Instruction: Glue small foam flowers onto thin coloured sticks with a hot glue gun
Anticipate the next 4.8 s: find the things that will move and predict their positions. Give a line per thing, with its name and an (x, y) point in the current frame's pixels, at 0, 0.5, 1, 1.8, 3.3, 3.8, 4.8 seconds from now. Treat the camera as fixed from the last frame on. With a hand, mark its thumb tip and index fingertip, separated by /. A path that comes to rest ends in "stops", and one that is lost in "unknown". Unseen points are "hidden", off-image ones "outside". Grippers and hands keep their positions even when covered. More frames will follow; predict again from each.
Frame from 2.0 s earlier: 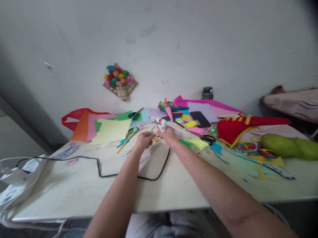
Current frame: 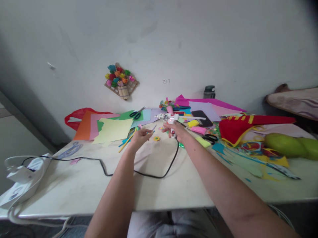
white hot glue gun: (172, 120) (172, 121) (172, 123) (171, 123) (171, 123) (171, 123) (160, 130)
thin lilac stick: (153, 130) (152, 131) (151, 132) (151, 131) (151, 131) (151, 131) (139, 127)
left hand: (153, 133)/(152, 133) (151, 132)/(151, 132) (150, 132)/(150, 134) (150, 132)/(150, 134) (150, 132)/(150, 133) (150, 132)/(150, 133) (142, 127)/(142, 128)
right hand: (164, 125)/(166, 126) (165, 126)/(166, 129) (165, 129)/(168, 133) (164, 130)/(170, 134) (164, 129)/(169, 134) (163, 130)/(170, 134) (160, 134)/(161, 132)

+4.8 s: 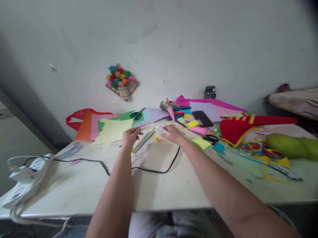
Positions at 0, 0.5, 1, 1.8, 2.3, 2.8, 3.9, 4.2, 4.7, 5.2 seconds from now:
white hot glue gun: (160, 130) (146, 133) (144, 138) (147, 139) (147, 139) hidden hidden hidden hidden hidden
thin lilac stick: (140, 127) (134, 124) (142, 126) (149, 128) (151, 129) (154, 130) stops
small yellow foam flower: (157, 139) (157, 139) (157, 139) (157, 139) (159, 130) stops
left hand: (142, 128)/(142, 128) (137, 125)/(136, 125) (143, 128)/(144, 126) (148, 130)/(149, 130) (150, 130)/(150, 129) (154, 132)/(153, 129) stops
right hand: (161, 135)/(162, 132) (151, 137)/(149, 134) (146, 136)/(148, 136) (160, 137)/(159, 139) (162, 129)/(161, 130) (162, 128)/(161, 128) stops

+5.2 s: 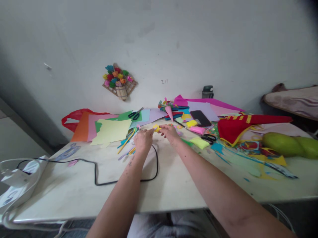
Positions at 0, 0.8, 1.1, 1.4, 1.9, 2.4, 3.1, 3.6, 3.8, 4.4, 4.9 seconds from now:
left hand: (152, 132)/(153, 129) (153, 133)/(154, 130) (154, 133)/(155, 131) (155, 133)/(155, 131) (154, 133)/(153, 126) (157, 134)/(153, 130) (158, 135)/(157, 134) stops

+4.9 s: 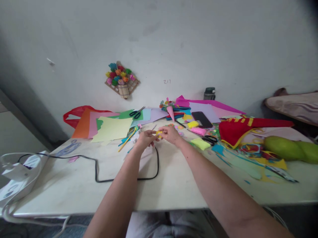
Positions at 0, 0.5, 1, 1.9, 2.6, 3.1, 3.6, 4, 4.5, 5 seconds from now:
thin lilac stick: (156, 134) (157, 135) hidden hidden hidden hidden hidden (161, 129) (158, 126) (159, 126)
small yellow foam flower: (159, 133) (161, 136) (163, 139) (163, 143) (163, 142) (163, 143) (163, 142) (164, 127) (158, 123) (160, 122)
left hand: (161, 135)/(158, 133) (160, 136)/(158, 135) (162, 141)/(160, 137) (160, 143)/(161, 141) (162, 140)/(163, 135) (166, 134)/(163, 133) (164, 138)/(163, 135) (165, 129)/(161, 129) (160, 126)/(156, 122) (157, 127)/(154, 123)
right hand: (160, 134)/(158, 132) (162, 134)/(159, 133) (164, 137)/(163, 139) (165, 141)/(164, 140) (164, 141)/(163, 140) (165, 140)/(163, 140) (165, 139)/(163, 139) (167, 124)/(167, 129) (162, 129)/(160, 131) (160, 126)/(159, 127)

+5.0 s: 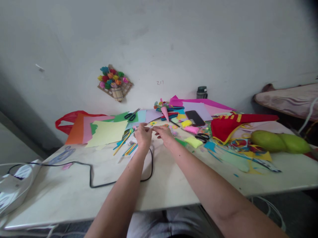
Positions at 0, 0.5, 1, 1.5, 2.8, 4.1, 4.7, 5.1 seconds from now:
left hand: (151, 129)/(147, 124) (153, 130)/(148, 124) (144, 126)/(142, 131) (143, 124)/(140, 132) (151, 130)/(148, 138) (153, 135)/(152, 137) (148, 136)/(148, 137) (147, 138)/(146, 140)

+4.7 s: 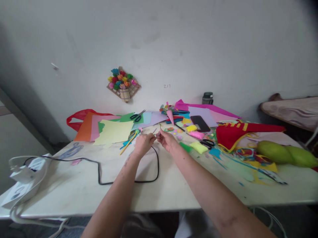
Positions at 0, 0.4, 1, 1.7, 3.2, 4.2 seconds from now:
left hand: (155, 138)/(154, 139) (154, 140)/(152, 142) (153, 140)/(150, 143) (143, 138)/(142, 140) (116, 144)/(107, 136) (156, 135)/(152, 138)
right hand: (160, 128)/(160, 132) (161, 127)/(162, 132) (164, 125)/(164, 130) (167, 126)/(166, 127) (162, 133)/(160, 133) (154, 137)/(155, 139)

